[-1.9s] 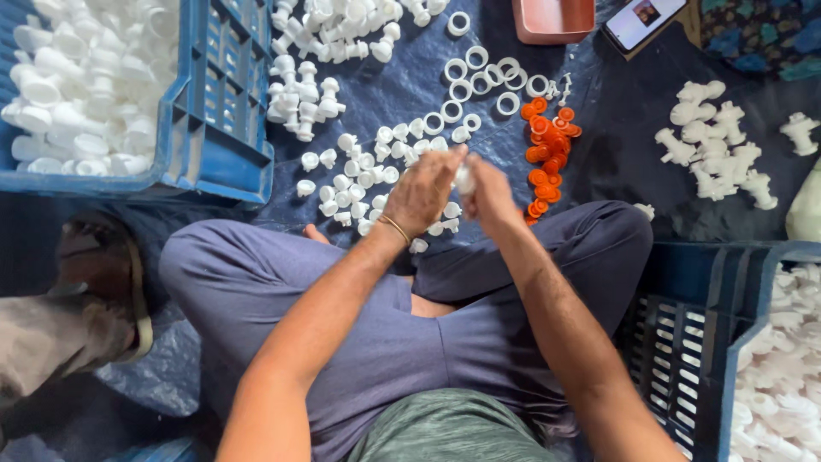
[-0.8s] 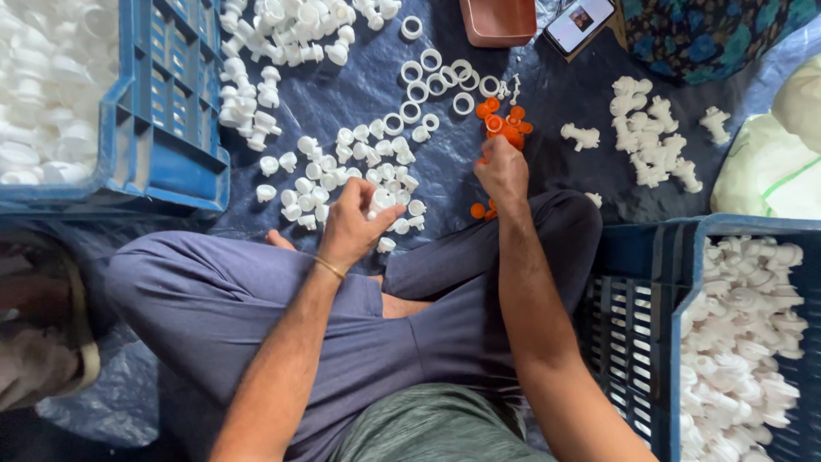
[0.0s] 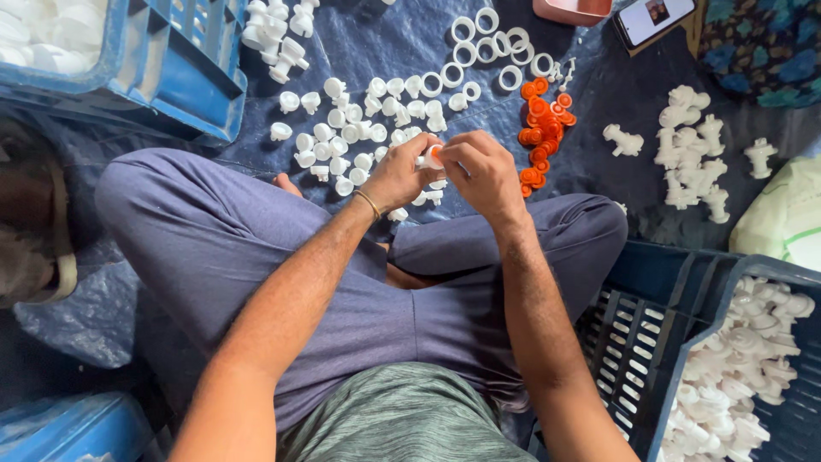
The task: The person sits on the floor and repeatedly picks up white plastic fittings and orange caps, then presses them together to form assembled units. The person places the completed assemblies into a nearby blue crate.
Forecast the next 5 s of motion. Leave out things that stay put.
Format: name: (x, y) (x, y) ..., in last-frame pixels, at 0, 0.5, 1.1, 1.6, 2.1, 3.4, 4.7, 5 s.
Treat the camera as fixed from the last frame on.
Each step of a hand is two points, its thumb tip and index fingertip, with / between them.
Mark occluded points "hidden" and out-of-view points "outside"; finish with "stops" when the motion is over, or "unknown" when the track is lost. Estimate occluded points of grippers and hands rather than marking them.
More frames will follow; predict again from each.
white plastic tap body: (430, 158) (425, 160) (426, 146) (415, 148) (413, 145) (428, 149) (440, 150) (440, 156)
orange cap: (436, 154) (431, 156) (423, 138) (411, 144) (412, 142) hidden hidden hidden
white plastic ring: (511, 78) (511, 78) (511, 78) (511, 78) (511, 78) (511, 78) (449, 150) (443, 157)
left hand: (448, 172)/(442, 152) (445, 174)/(439, 149) (432, 146)/(436, 141) (432, 138)/(423, 142) (435, 135)/(430, 139) (448, 152)/(441, 131) (439, 159)/(443, 124) (433, 168)/(442, 132)
right hand: (444, 157)/(444, 154) (450, 166)/(432, 159) (498, 115)/(496, 98) (451, 115)/(458, 101) (440, 149)/(448, 140) (470, 139)/(463, 137) (443, 165)/(446, 133) (440, 168)/(445, 146)

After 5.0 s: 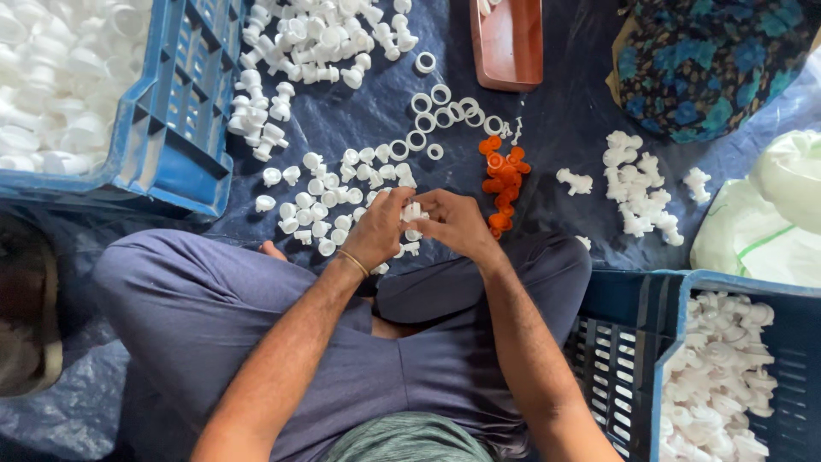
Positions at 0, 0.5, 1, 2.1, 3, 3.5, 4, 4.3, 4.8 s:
white plastic tap body: (412, 213) (412, 225) (408, 226) (407, 213) (406, 221) (412, 230) (562, 161) (570, 177) (583, 203)
left hand: (407, 224)/(411, 192) (407, 230)/(409, 205) (409, 234)/(411, 203) (416, 224)/(408, 191) (421, 232)/(413, 238) (413, 237)/(402, 227) (410, 209)/(386, 184) (412, 213)/(394, 192) (410, 213)/(401, 201)
right hand: (413, 223)/(416, 204) (416, 240)/(410, 217) (413, 235)/(416, 222) (410, 214)/(415, 206) (419, 201)/(422, 211) (415, 200)/(412, 217) (568, 179)/(546, 172) (553, 156)/(549, 158) (438, 157)/(442, 142)

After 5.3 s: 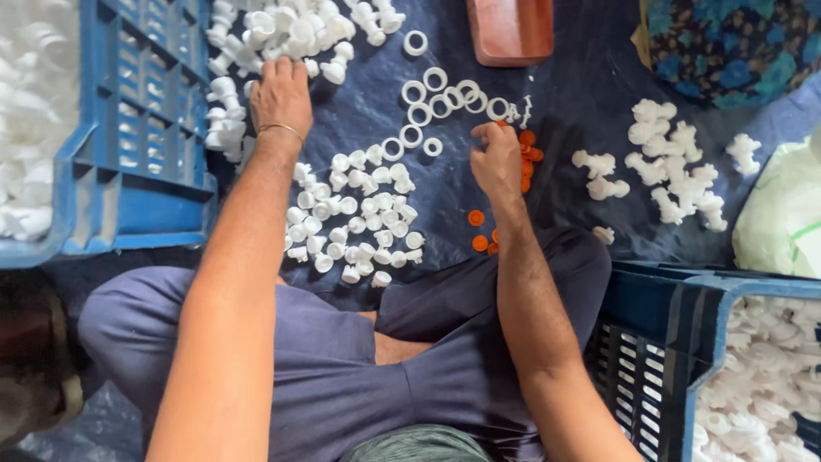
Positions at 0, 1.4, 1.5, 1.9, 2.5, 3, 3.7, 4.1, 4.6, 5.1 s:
white plastic tap body: hidden (369, 212) (365, 215) (397, 228) (403, 236) (382, 218) (384, 225) (385, 225) (381, 220) (399, 226)
orange cap: hidden (439, 193) (432, 192) (419, 223) (404, 234) (379, 215) (379, 221) (380, 225) (388, 224) (396, 223)
left hand: (302, 78)/(303, 63) (374, 205)/(370, 203) (384, 208)/(377, 204) (416, 243)/(404, 218) (421, 250)/(412, 224) (400, 226)/(391, 208) (395, 218)/(395, 216) (399, 221)/(395, 216) (396, 209)/(393, 214) (419, 238)/(402, 200)
right hand: (477, 146)/(476, 129) (446, 200)/(446, 187) (438, 201)/(437, 189) (426, 228)/(426, 217) (408, 243)/(406, 224) (455, 196)/(451, 188) (423, 222)/(431, 216) (413, 229)/(414, 217) (401, 220)/(409, 212) (418, 222)/(418, 217)

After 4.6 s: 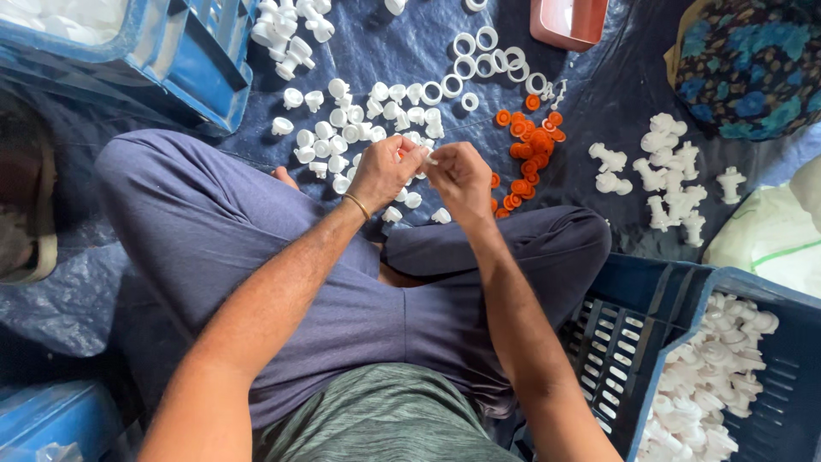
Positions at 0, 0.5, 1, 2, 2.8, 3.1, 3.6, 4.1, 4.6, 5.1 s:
white plastic tap body: (408, 158) (424, 167) (422, 166) (431, 159) (434, 177) (430, 182) (426, 166) (429, 168) (435, 174) (431, 179)
white plastic ring: (452, 85) (452, 85) (452, 85) (454, 150) (445, 173) hidden hidden hidden hidden hidden
left hand: (427, 149)/(418, 157) (440, 183)/(433, 142) (437, 172)/(429, 150) (436, 172)/(441, 142) (435, 192)/(439, 160) (440, 196)/(436, 164) (433, 173)/(426, 151) (443, 182)/(427, 150) (439, 185)/(430, 174) (436, 187)/(431, 174)
right hand: (427, 163)/(437, 157) (442, 168)/(445, 162) (447, 159)/(442, 155) (459, 164)/(466, 146) (440, 172)/(438, 178) (440, 161)/(436, 181) (566, 130)/(554, 127) (440, 162)/(437, 154) (445, 184)/(440, 162) (448, 175)/(438, 171)

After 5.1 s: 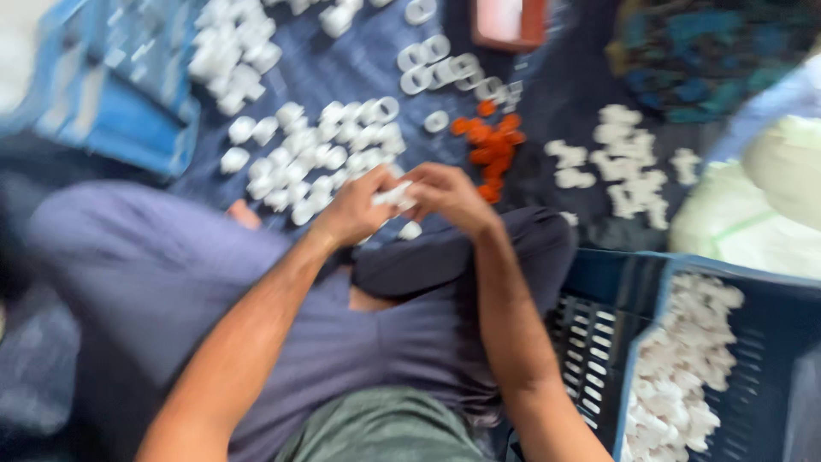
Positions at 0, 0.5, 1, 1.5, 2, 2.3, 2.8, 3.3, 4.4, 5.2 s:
white plastic tap body: (394, 196) (389, 196) (389, 202) (378, 184) (376, 186) (388, 193) (382, 209) (437, 150) (606, 170) (606, 170)
white plastic tap body: hidden hidden hidden hidden hidden hidden hidden hidden (312, 90) (385, 183)
orange cap: hidden hidden hidden hidden hidden hidden hidden hidden (458, 136) (394, 182)
left hand: (399, 204)/(393, 192) (383, 199)/(378, 194) (389, 213)/(383, 195) (379, 195)/(370, 180) (380, 201)/(380, 183) (387, 200)/(385, 180) (391, 221)/(382, 207) (389, 188)/(362, 157) (336, 99)/(311, 62) (388, 191)/(397, 165)
right hand: (409, 190)/(400, 186) (393, 202)/(389, 188) (392, 167)/(389, 191) (386, 184)/(385, 177) (389, 174)/(388, 172) (394, 159)/(386, 176) (391, 179)/(392, 187) (467, 135)/(453, 140) (449, 135)/(457, 119) (407, 189)/(408, 183)

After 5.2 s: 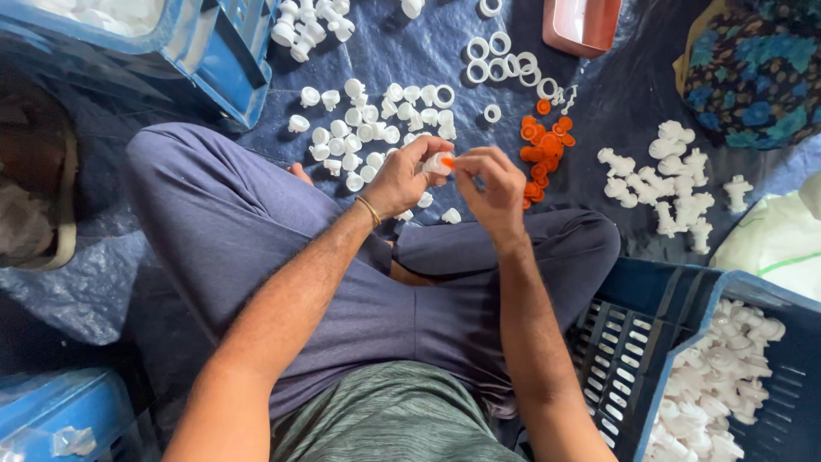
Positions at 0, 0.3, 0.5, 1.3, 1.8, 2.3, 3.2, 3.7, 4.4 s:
white plastic tap body: (436, 164) (436, 169) (433, 167) (415, 144) (417, 162) (416, 159) (431, 167) (433, 162) (430, 151)
orange cap: (448, 163) (444, 165) (441, 164) (415, 139) (416, 160) (416, 158) hidden hidden hidden
white plastic ring: (477, 72) (477, 72) (477, 72) (477, 72) (477, 72) (477, 72) (477, 72) (477, 72) (466, 110)
left hand: (438, 172)/(450, 148) (444, 183)/(450, 154) (444, 184)/(450, 153) (435, 152)/(421, 128) (439, 161)/(430, 152) (437, 160)/(434, 147) (446, 180)/(440, 142) (443, 172)/(443, 150) (440, 162)/(436, 134)
right hand: (458, 171)/(461, 165) (452, 171)/(452, 168) (451, 171)/(448, 166) (484, 154)/(485, 144) (451, 148)/(452, 151) (453, 156)/(451, 155) (448, 168)/(453, 163) (476, 145)/(471, 141) (464, 119)/(467, 114)

